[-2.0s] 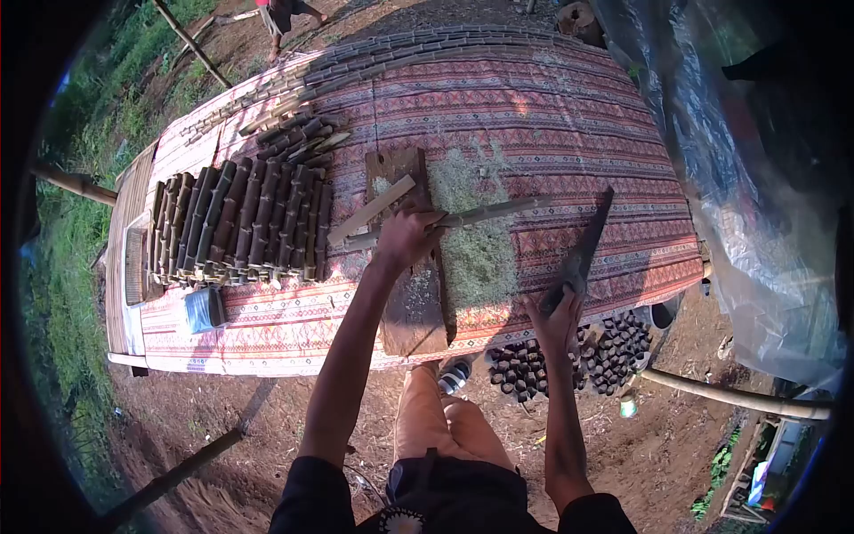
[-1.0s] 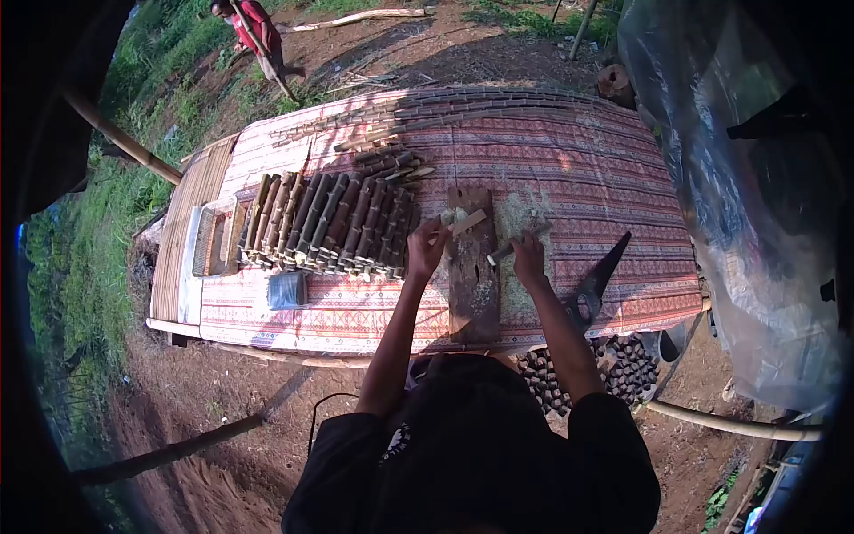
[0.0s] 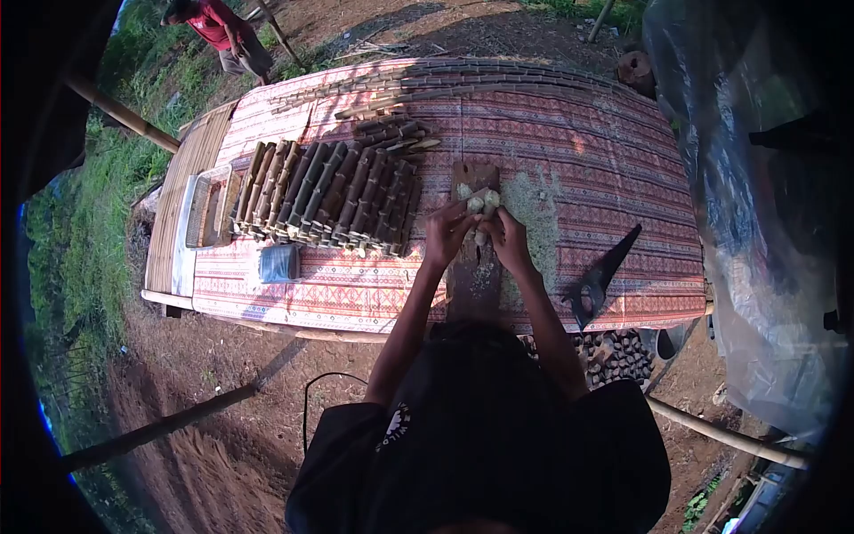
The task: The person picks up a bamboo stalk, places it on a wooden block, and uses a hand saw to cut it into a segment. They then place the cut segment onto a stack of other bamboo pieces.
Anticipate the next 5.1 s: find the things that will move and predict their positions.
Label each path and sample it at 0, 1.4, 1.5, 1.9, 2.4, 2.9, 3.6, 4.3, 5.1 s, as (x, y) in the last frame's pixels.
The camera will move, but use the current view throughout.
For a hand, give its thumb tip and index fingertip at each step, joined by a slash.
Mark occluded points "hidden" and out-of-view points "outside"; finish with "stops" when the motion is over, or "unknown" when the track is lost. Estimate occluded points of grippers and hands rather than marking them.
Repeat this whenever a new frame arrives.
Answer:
short bamboo segment: (475, 206) (443, 229) (438, 247) (440, 249) (440, 253) (436, 252) (407, 203) (283, 170) (277, 181)
short bamboo segment: (491, 203) (493, 242) (500, 242) (493, 250) (490, 242) (501, 242) (496, 238) (479, 243) (348, 182)
left hand: (476, 218)/(473, 206) (451, 235)/(444, 222) (447, 250)/(441, 242) (451, 248)/(447, 241) (454, 251)/(454, 244) (448, 255)/(452, 245) (419, 207)/(415, 190) (299, 164)/(297, 157) (345, 177)/(340, 162)
right hand: (486, 222)/(488, 213) (504, 261)/(506, 237) (509, 261)/(512, 237) (505, 266)/(510, 240) (493, 266)/(501, 243) (500, 267)/(508, 246) (497, 262)/(506, 240) (482, 265)/(491, 247) (387, 222)/(386, 198)

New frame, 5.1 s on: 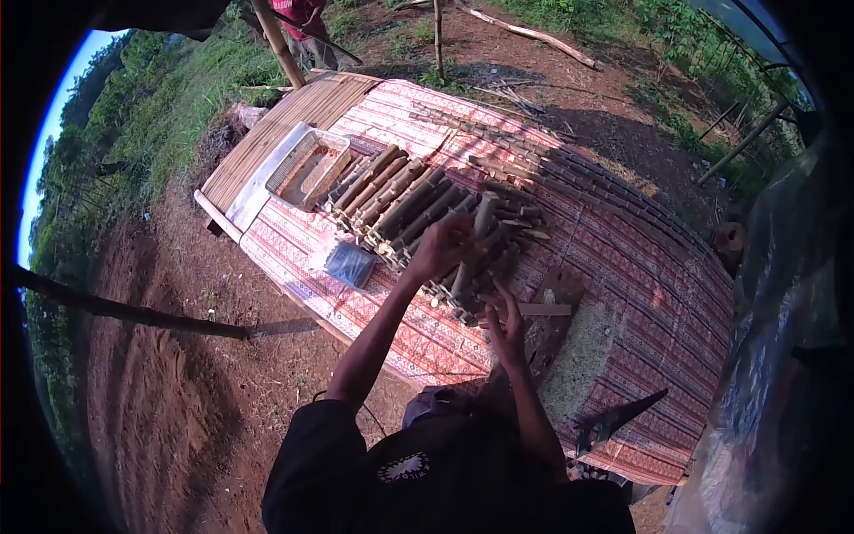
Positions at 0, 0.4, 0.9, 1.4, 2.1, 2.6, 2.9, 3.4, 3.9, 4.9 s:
flat wooden measuring strip: (539, 310) (539, 310) (539, 310) (539, 310) (539, 310) (539, 310) (539, 310) (539, 310) (540, 309) (517, 310)
short bamboo segment: (472, 247) (462, 182) (516, 160) (512, 157) (446, 171) (383, 160) (374, 166) (388, 179) stops
left hand: (472, 242)/(474, 224) (454, 194)/(455, 173) (442, 181)/(443, 170) (449, 193)/(450, 189) (453, 192)/(470, 176) (382, 168)/(382, 164) (390, 176)/(388, 170) (424, 196)/(421, 197) (511, 321)/(520, 305) (507, 329)/(508, 319)
right hand: (488, 305)/(497, 281) (515, 304)/(526, 288) (545, 229)/(553, 219) (482, 182)/(482, 178) (500, 211)/(494, 206) (564, 272)/(562, 267) (580, 310)/(576, 305) (580, 365)/(594, 351) (565, 429)/(589, 421) (587, 423)/(605, 407)

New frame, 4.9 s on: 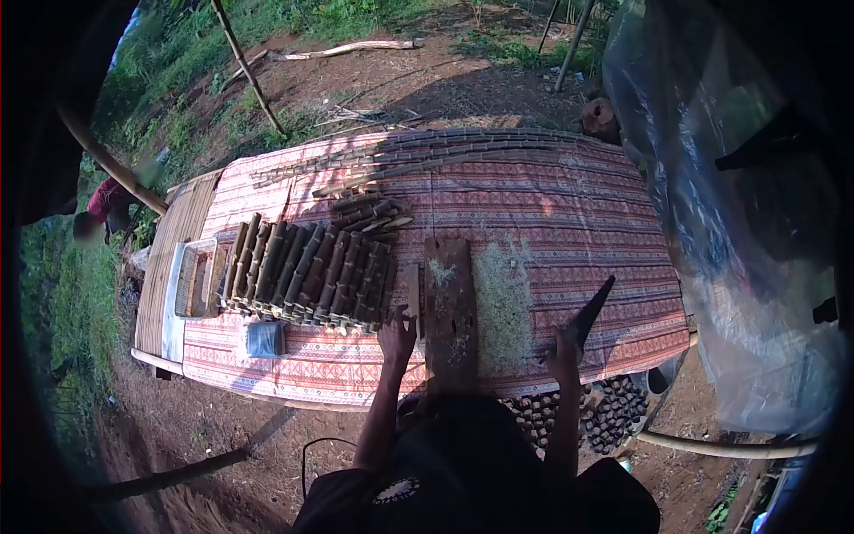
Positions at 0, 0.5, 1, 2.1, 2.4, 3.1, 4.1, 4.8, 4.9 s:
hand saw: (588, 316) (576, 332) stops
flat wooden measuring strip: (415, 296) (414, 300) (414, 300) (414, 300) (414, 300) (414, 300) (416, 303) (457, 307) (455, 315)
long bamboo stalk: (427, 166) (427, 166) (429, 160) (514, 195) (539, 254) (550, 279) (547, 293) (544, 317) (544, 317)
left hand: (411, 318)/(406, 308) (420, 305)/(416, 313) (398, 331)/(392, 329) (401, 323)/(394, 318) (412, 333)/(401, 325) (413, 334)/(405, 326) (413, 334)/(407, 332) (413, 324)/(408, 320) (413, 326)/(406, 320)
right hand: (547, 352)/(554, 329) (489, 253)/(490, 239) (429, 178)/(420, 160) (532, 202)/(518, 184) (560, 254)/(545, 242) (559, 280)/(554, 263) (511, 297)/(518, 276) (463, 316)/(468, 297) (462, 323)/(462, 306)

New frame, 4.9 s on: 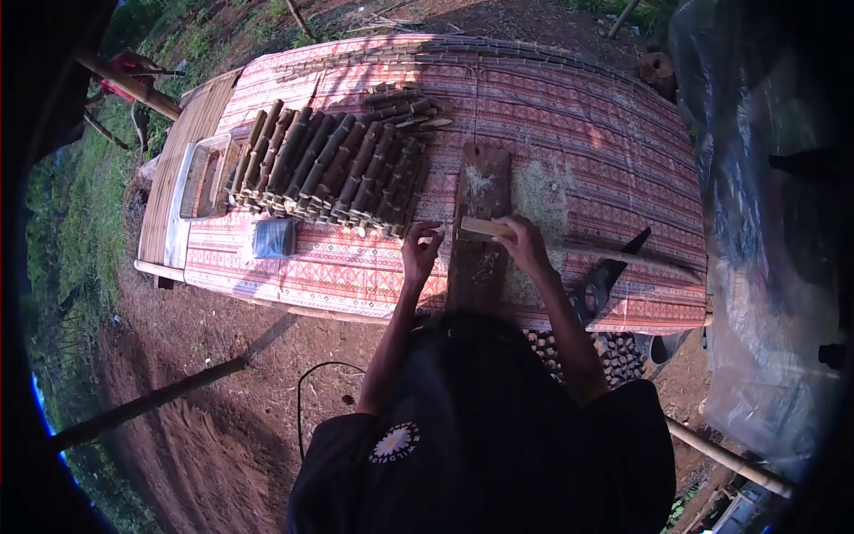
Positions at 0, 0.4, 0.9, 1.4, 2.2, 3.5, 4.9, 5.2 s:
hand saw: (606, 275) (606, 275) (606, 275) (606, 275) (614, 273) (638, 347) (597, 204) (597, 204)
flat wooden measuring strip: (488, 228) (482, 236) (485, 236) (490, 237) (521, 240) (525, 231) (504, 249) (506, 250)
long bamboo stalk: (584, 250) (585, 250) (591, 250) (600, 251) (614, 255) (623, 252) (584, 261) (586, 261)
left hand: (441, 234)/(434, 226) (461, 244)/(453, 227) (474, 244)/(476, 228) (472, 242)/(476, 230) (507, 246)/(524, 235) (513, 235)/(530, 225) (498, 257)/(504, 240) (499, 259)/(505, 242)
right hand: (496, 238)/(499, 220) (492, 247)/(493, 229) (494, 246)/(492, 228) (508, 261)/(524, 229) (568, 303)/(590, 292) (599, 362)/(608, 365) (518, 258)/(516, 242) (521, 256)/(518, 242)

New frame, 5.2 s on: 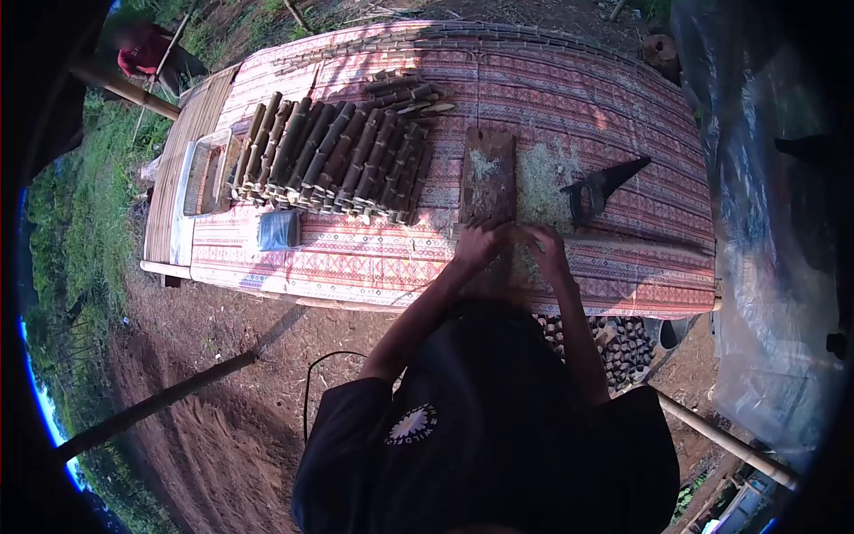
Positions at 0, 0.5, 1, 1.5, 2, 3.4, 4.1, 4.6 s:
hand saw: (603, 186) (609, 181) (630, 187) (565, 241) (556, 271) (551, 231) (550, 220) (555, 256)
flat wooden measuring strip: (512, 234) (517, 234) (517, 233) (515, 232) (515, 232) (461, 195) stops
long bamboo stalk: (594, 244) (606, 244) (602, 238) (611, 245) (607, 243) (606, 235) (593, 229) (587, 232)
left hand: (506, 243)/(512, 226) (507, 242)/(512, 224) (509, 242)/(509, 226) (507, 241)/(510, 225) (507, 240)/(512, 223) (527, 241)/(533, 228) (531, 235)/(532, 221) (530, 234)/(530, 226)
right hand: (528, 240)/(525, 225) (570, 206)/(582, 191) (604, 197)/(609, 210) (569, 286)/(552, 301) (559, 320)/(544, 338) (557, 279)/(544, 299) (554, 274)/(546, 291) (558, 319)/(550, 336)

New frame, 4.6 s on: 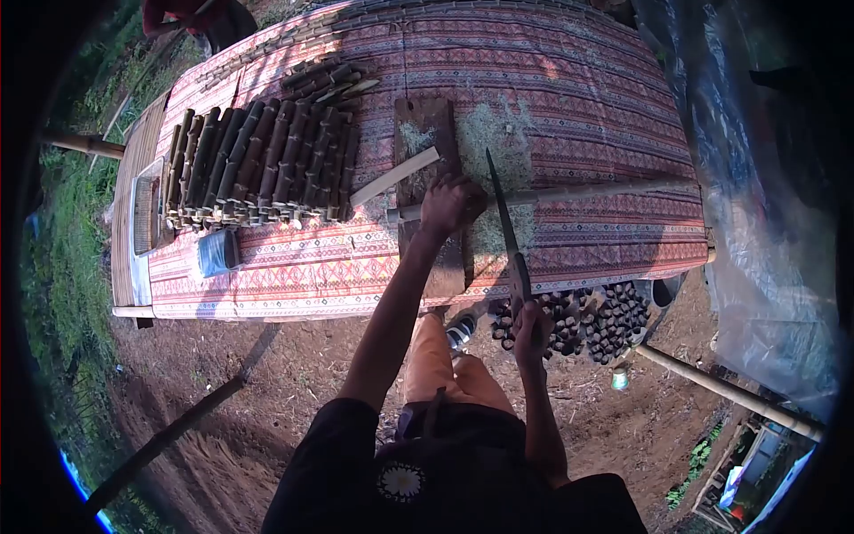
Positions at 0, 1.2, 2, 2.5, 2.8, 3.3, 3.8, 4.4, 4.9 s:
hand saw: (508, 230) (511, 246) (522, 284) (516, 276) (502, 217) (503, 233) (503, 263) (501, 257) (502, 270)
right hand: (529, 303)/(522, 324) (536, 313)/(529, 334) (543, 352)/(535, 368) (535, 342)/(529, 363) (517, 279)/(513, 300) (513, 296)/(509, 316) (516, 331)/(508, 351) (512, 323)/(502, 342) (513, 342)/(505, 360)

